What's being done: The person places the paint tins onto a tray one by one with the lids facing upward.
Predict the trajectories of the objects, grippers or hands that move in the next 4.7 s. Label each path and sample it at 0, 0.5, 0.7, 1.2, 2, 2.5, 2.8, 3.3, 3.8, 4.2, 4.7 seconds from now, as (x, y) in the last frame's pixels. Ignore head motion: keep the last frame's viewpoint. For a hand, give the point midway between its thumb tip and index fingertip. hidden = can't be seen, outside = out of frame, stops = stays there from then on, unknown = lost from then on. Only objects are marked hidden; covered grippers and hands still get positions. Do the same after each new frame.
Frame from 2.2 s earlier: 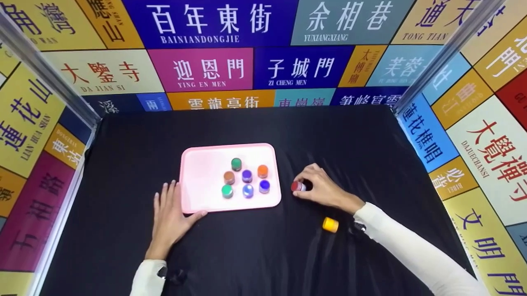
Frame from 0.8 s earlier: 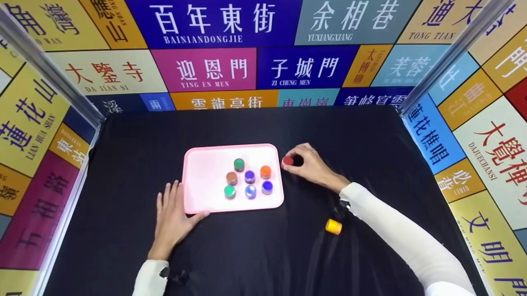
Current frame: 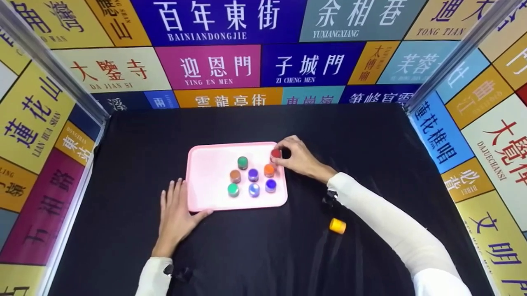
red paint tin: (276, 155) (265, 156) (261, 158) (258, 162) stops
right hand: (278, 152) (268, 154) (264, 156) (261, 159) (275, 162) (291, 172) (298, 177) (309, 189) (321, 203) (325, 214) (332, 219)

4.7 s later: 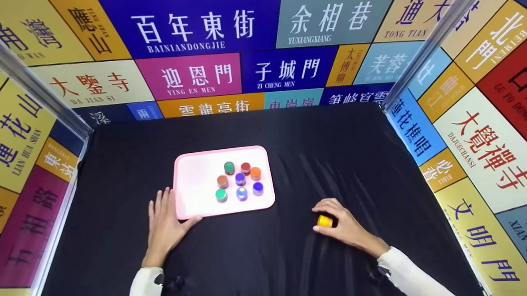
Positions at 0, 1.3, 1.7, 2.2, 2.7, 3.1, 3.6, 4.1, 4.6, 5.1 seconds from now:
yellow paint tin: (324, 221) (324, 222) (326, 222) (326, 217) (323, 198) (312, 187) (299, 179) (288, 172) (278, 167) (270, 164)
right hand: (318, 216) (326, 220) (328, 221) (328, 215) (326, 196) (316, 186) (302, 178) (291, 170) (281, 164) (274, 161)

